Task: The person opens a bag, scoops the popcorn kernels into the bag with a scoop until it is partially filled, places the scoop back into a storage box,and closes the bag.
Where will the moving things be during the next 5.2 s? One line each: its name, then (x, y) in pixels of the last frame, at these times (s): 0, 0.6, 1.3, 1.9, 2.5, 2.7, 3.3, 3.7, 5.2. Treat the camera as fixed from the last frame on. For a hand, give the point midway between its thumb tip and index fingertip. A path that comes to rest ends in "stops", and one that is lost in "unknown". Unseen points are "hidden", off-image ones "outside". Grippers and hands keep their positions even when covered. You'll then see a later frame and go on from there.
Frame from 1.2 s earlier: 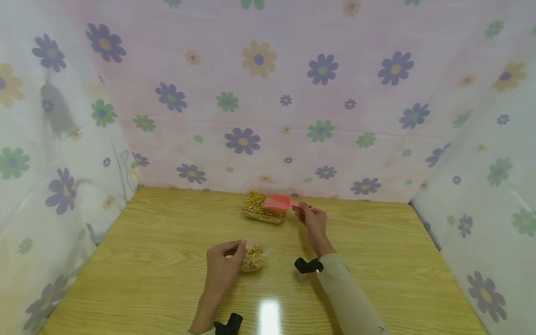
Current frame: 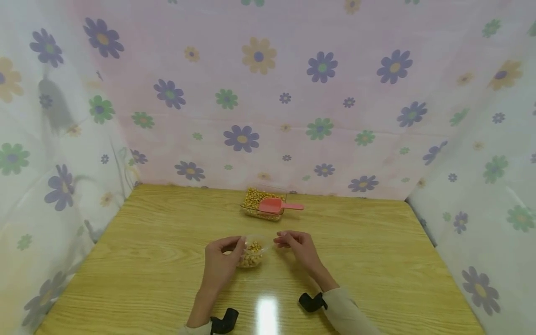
clear zip bag of popcorn kernels: (251, 253) (249, 253) (255, 248) (269, 240) stops
left hand: (242, 239) (239, 239) (241, 235) (253, 226) (253, 222) (254, 222) (257, 225) (257, 224) (263, 229)
right hand: (274, 232) (257, 247) (269, 235) (278, 226) (278, 223) (277, 224) (275, 225) (273, 226) (264, 228)

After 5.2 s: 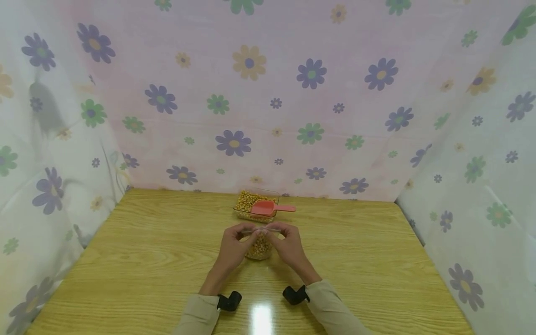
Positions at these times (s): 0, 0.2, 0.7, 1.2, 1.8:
right hand: (256, 231) (256, 231) (259, 232) (263, 233) (268, 236)

